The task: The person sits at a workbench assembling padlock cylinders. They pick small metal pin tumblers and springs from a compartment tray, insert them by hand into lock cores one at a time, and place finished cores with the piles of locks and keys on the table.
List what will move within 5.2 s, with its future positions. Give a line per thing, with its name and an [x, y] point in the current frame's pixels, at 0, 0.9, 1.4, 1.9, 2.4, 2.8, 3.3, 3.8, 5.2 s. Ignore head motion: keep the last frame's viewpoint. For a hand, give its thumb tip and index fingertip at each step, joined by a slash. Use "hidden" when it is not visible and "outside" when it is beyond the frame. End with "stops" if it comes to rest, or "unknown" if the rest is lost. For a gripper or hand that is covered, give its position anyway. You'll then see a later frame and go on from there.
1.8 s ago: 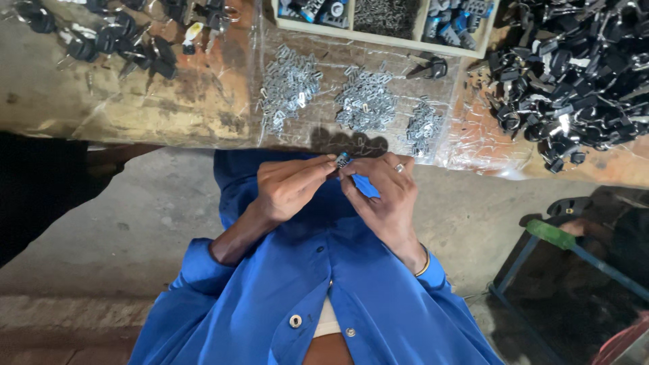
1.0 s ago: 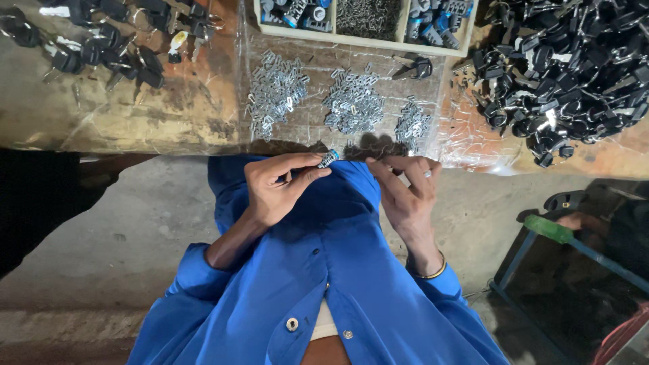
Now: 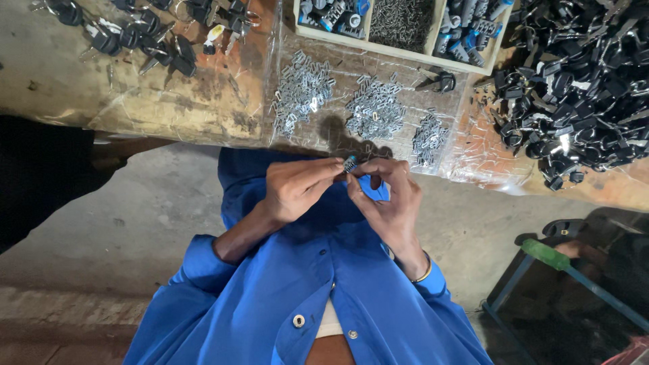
lock core with blue cap: [350, 164] [332, 159] [346, 161] [343, 167] [347, 166] [348, 167] [347, 162] [346, 169] hidden
bunch of black-headed keys: [441, 82] [448, 89] [394, 173] [365, 174] [363, 175] [365, 174] [363, 168] [363, 176] hidden
left hand: [334, 176]/[338, 165] [323, 163]/[332, 150] [336, 162]/[308, 159] [344, 175]/[330, 171] [347, 172]/[338, 171] [350, 170]/[315, 164] [351, 168]/[310, 162] [341, 167]/[304, 162] [344, 205]/[336, 192]
right hand: [349, 179]/[369, 168] [441, 102]/[461, 78] [390, 175]/[399, 162] [363, 180]/[366, 177] [360, 175]/[366, 173] [363, 171]/[372, 175] [366, 169]/[376, 169] [362, 177]/[372, 178] [542, 44]/[562, 14]

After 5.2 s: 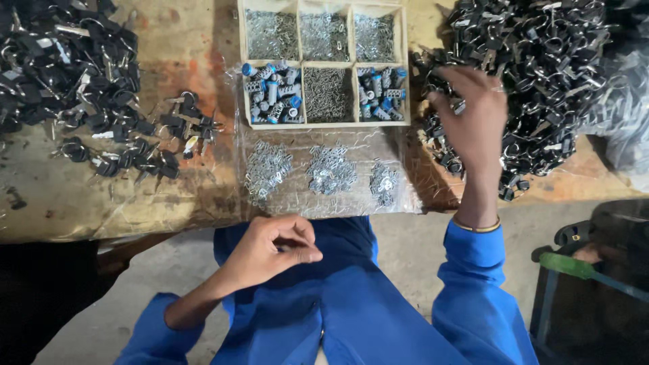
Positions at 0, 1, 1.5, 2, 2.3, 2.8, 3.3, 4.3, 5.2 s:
lock core with blue cap: hidden hidden hidden [299, 164] [289, 205] [311, 220] [307, 221] [305, 221] [303, 197]
bunch of black-headed keys: hidden [442, 145] [384, 139] stops
left hand: [318, 257]/[310, 247] [385, 89]/[392, 85] [402, 94]/[397, 76] [297, 173]/[297, 155] [289, 214]/[284, 200] [313, 229]/[305, 216] [305, 233]/[298, 221] [303, 231]/[296, 219] [297, 208]/[291, 196]
right hand: [441, 96]/[445, 75] [450, 140]/[460, 141] [381, 149]/[387, 141] [322, 215]/[320, 199] [317, 224]/[312, 211] [326, 219]/[318, 216] [325, 222]/[321, 206] [323, 223]/[320, 216] [349, 160]/[345, 148]

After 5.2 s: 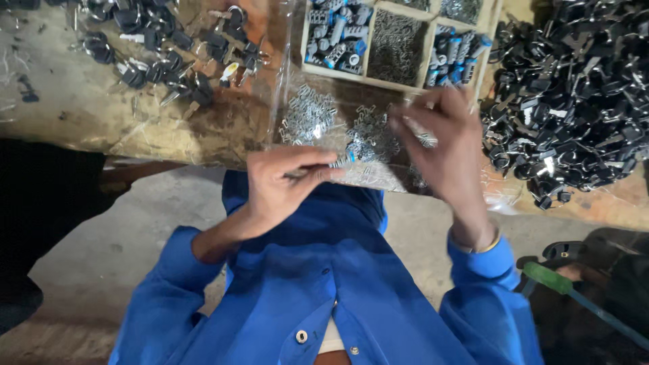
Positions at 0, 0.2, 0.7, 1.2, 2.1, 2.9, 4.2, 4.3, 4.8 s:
lock core with blue cap: [343, 159] [357, 112] [403, 24] [392, 30] [399, 30] [394, 31] [394, 41] stops
left hand: [334, 169]/[330, 155] [347, 123]/[344, 102] [393, 33]/[395, 7] [389, 40]/[386, 19] [389, 39]/[392, 19] [388, 42]/[388, 20] [391, 51]/[391, 36] stops
right hand: [398, 129]/[399, 115] [404, 63]/[406, 52] [418, 33]/[418, 24] [406, 33]/[408, 18] [417, 24]/[422, 10] [407, 32]/[411, 16] [402, 44]/[404, 27] [405, 40]/[409, 24] [409, 38]/[412, 27]

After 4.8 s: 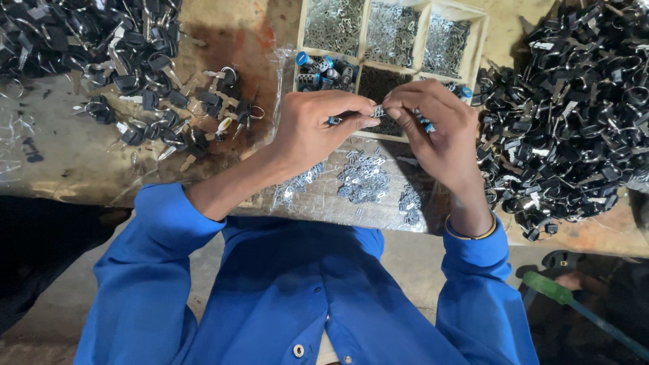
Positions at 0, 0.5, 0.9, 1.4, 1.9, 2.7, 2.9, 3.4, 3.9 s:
right hand: [389, 110]/[392, 102] [390, 109]/[384, 93] [393, 103]/[393, 93] [411, 91]/[414, 80] [398, 102]/[404, 92] [395, 101]/[403, 94] [391, 102]/[395, 93] [405, 95]/[401, 86] [387, 106]/[395, 92]

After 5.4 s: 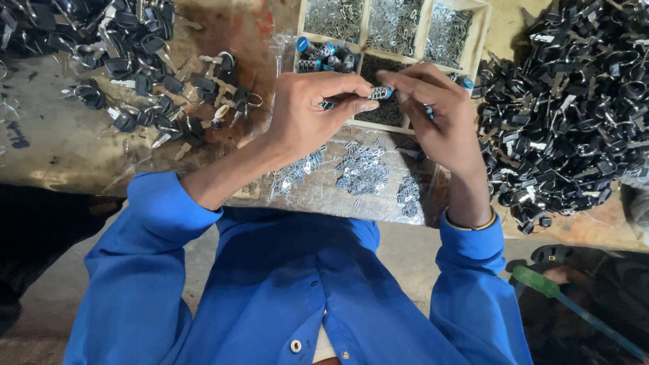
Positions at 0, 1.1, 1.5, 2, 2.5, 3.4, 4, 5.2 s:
lock core with blue cap: [380, 93] [330, 199] [331, 225] [334, 225] [320, 217] [333, 222] stops
left hand: [368, 101]/[367, 86] [321, 205]/[312, 195] [327, 234]/[325, 220] [325, 234]/[325, 224] [317, 227]/[309, 214] [324, 234]/[324, 225] stops
right hand: [399, 94]/[385, 75] [351, 233]/[356, 220] [354, 230]/[357, 224] [339, 235]/[348, 229] [342, 233]/[354, 216] [337, 232]/[345, 228] [350, 230]/[351, 226] [339, 237]/[342, 227]

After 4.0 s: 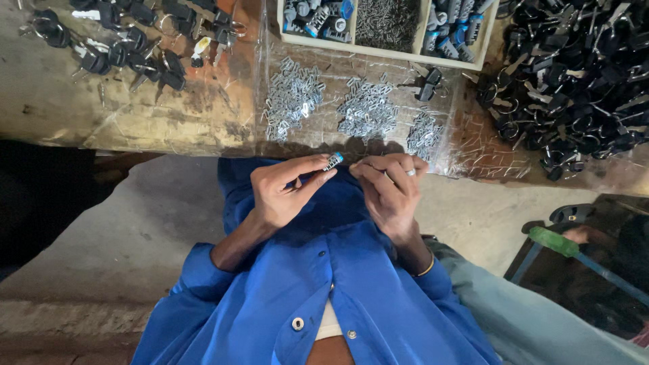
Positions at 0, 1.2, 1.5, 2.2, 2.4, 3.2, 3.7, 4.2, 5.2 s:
lock core with blue cap: [332, 161] [334, 166] [305, 159] [284, 156] [296, 159] [320, 161] [328, 161] [337, 171] [334, 161]
left hand: [330, 172]/[323, 159] [328, 175]/[325, 162] [302, 169]/[294, 157] [283, 166]/[271, 155] [294, 171]/[284, 159] [316, 172]/[309, 159] [320, 172]/[318, 159] [332, 179]/[326, 167] [331, 171]/[324, 157]
right hand: [356, 172]/[356, 165] [344, 178]/[347, 165] [332, 162]/[337, 149] [312, 167]/[310, 148] [321, 168]/[320, 155] [352, 158]/[349, 151] [335, 170]/[341, 161] [401, 161]/[411, 151] [348, 173]/[351, 166]

